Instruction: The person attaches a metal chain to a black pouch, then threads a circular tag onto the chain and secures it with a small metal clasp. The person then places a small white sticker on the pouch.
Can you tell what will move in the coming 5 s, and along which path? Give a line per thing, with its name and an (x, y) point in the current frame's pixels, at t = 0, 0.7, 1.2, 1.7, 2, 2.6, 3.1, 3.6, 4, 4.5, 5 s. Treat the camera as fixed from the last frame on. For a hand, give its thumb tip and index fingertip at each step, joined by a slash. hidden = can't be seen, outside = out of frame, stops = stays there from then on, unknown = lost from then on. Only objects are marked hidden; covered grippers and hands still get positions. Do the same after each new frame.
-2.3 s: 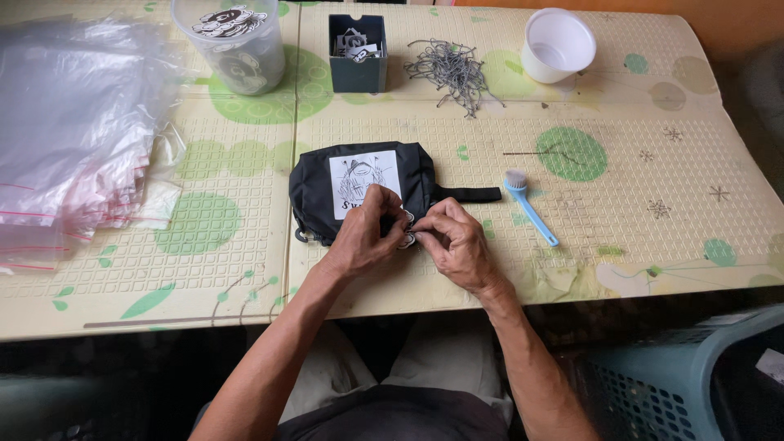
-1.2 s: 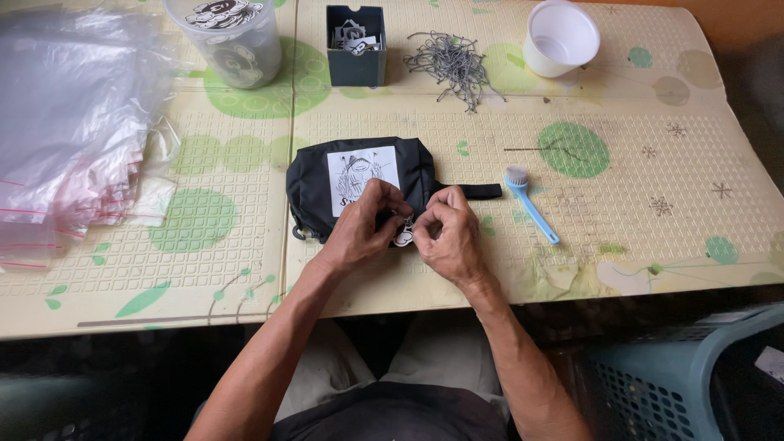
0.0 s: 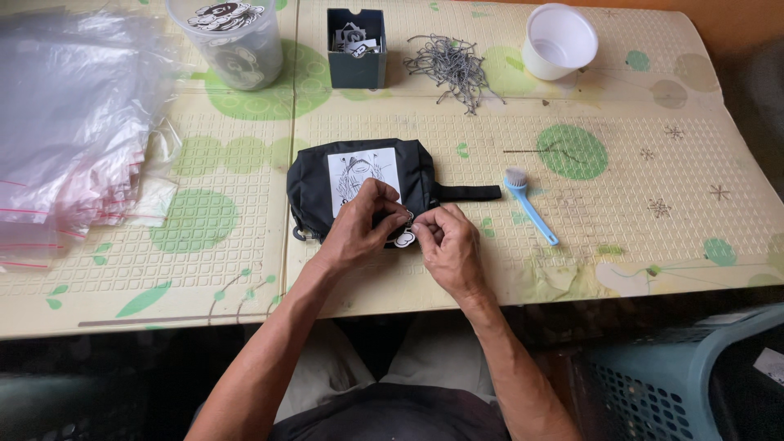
round skull-and-crossbones tag: (399, 228) (400, 228) (401, 228) (404, 231) (404, 231) (402, 227) (406, 229) (407, 205) stops
left hand: (403, 220)/(397, 201) (401, 221)/(394, 200) (403, 218)/(398, 202) (404, 224)/(408, 221) (401, 224)/(410, 224) (416, 242)/(409, 216) (423, 262)/(408, 237) (408, 237)/(409, 217) (415, 232)/(415, 226) (417, 224)/(413, 220) (413, 220)/(405, 219)
right hand: (419, 223)/(417, 226) (418, 225)/(418, 224) (425, 238)/(426, 231) (435, 234)/(426, 233) (436, 228)/(420, 228) (416, 224)/(413, 223) (422, 226)/(419, 228) (421, 228)/(420, 230) (423, 227)/(422, 229) (433, 217)/(427, 210) (428, 230)/(427, 215)

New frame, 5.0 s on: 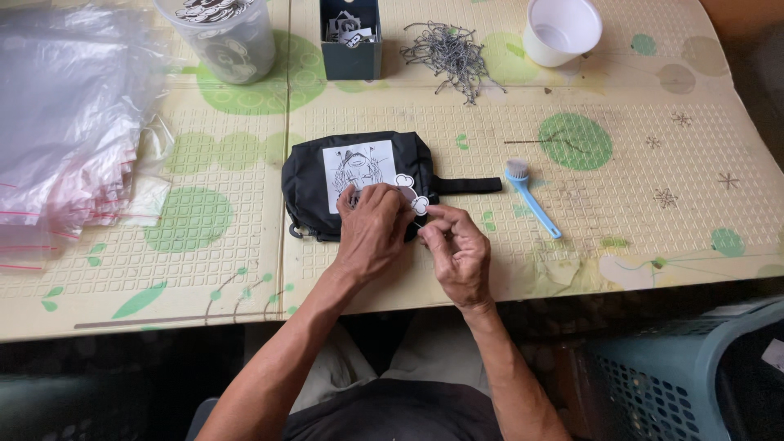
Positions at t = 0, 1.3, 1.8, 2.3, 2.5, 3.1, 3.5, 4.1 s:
thin gray tag chain: (418, 225) (418, 238) (415, 248) (416, 220) (418, 217) hidden hidden (413, 218)
right hand: (426, 226)/(425, 210) (433, 229)/(419, 236) (416, 236)/(413, 246) (422, 219)/(416, 222) (424, 218)/(423, 211) (425, 217)/(422, 218) (425, 214)/(418, 222) (418, 216)/(413, 222)

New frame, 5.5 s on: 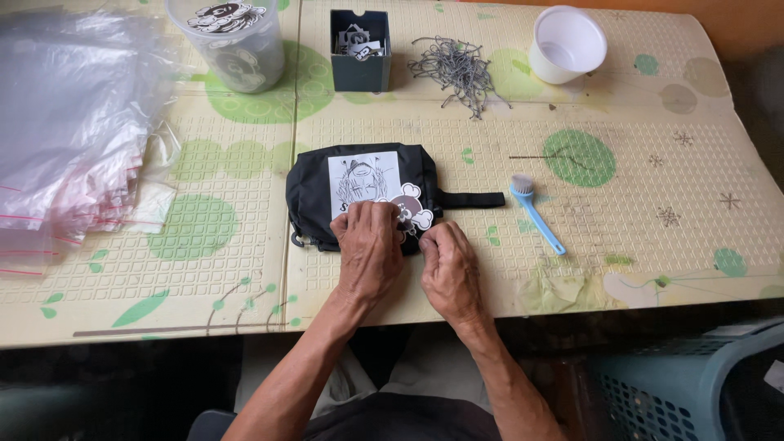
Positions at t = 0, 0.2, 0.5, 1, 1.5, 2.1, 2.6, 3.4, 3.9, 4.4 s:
black pouch with white illustrated label: (361, 196) (362, 195) (362, 196) (362, 196) (364, 198) (366, 193) (360, 190) (352, 179) (355, 183) (359, 187)
small black-and-white lettered sticker: hidden hidden hidden hidden hidden hidden hidden (355, 18) (355, 118) (347, 158)
left hand: (394, 228)/(394, 218) (394, 225)/(394, 219) (391, 225)/(396, 220) (392, 225)/(386, 207) (344, 212)/(334, 180) (372, 213)/(364, 168) (363, 211)/(359, 161) (325, 144)/(326, 124) (309, 133)/(303, 115) (333, 160)/(335, 160)
right hand: (425, 237)/(425, 244) (424, 238)/(425, 246) (422, 239)/(423, 245) (406, 215)/(401, 205) (403, 211)/(392, 184) (386, 199)/(393, 188) (375, 37)/(379, 33) (361, 11)/(365, 10) (369, 98)/(372, 89) (348, 151)/(343, 153)

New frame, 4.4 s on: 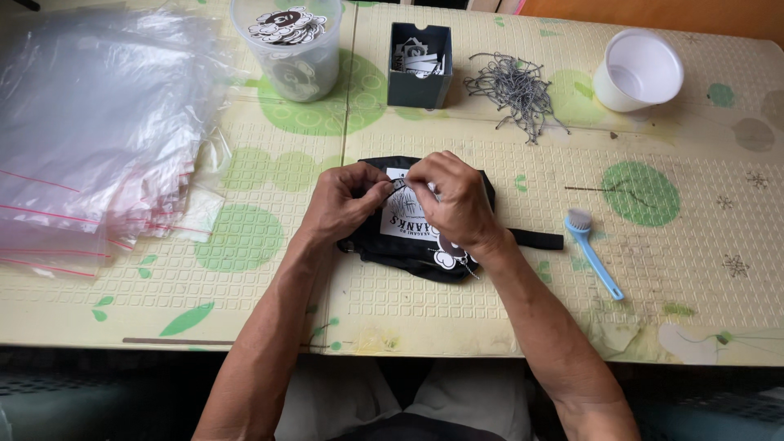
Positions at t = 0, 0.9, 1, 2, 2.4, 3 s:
small black-and-white lettered sticker: (405, 184) (404, 204) stops
left hand: (390, 185)/(392, 184) (387, 199)/(380, 173) (387, 201)/(380, 174) (389, 208)/(379, 180) (390, 201)/(381, 178) (370, 170)/(373, 157)
right hand: (408, 177)/(403, 180) (413, 205)/(415, 201) (413, 206)/(415, 202) (420, 213)/(419, 216) (494, 202)/(503, 188) (485, 196)/(483, 179)

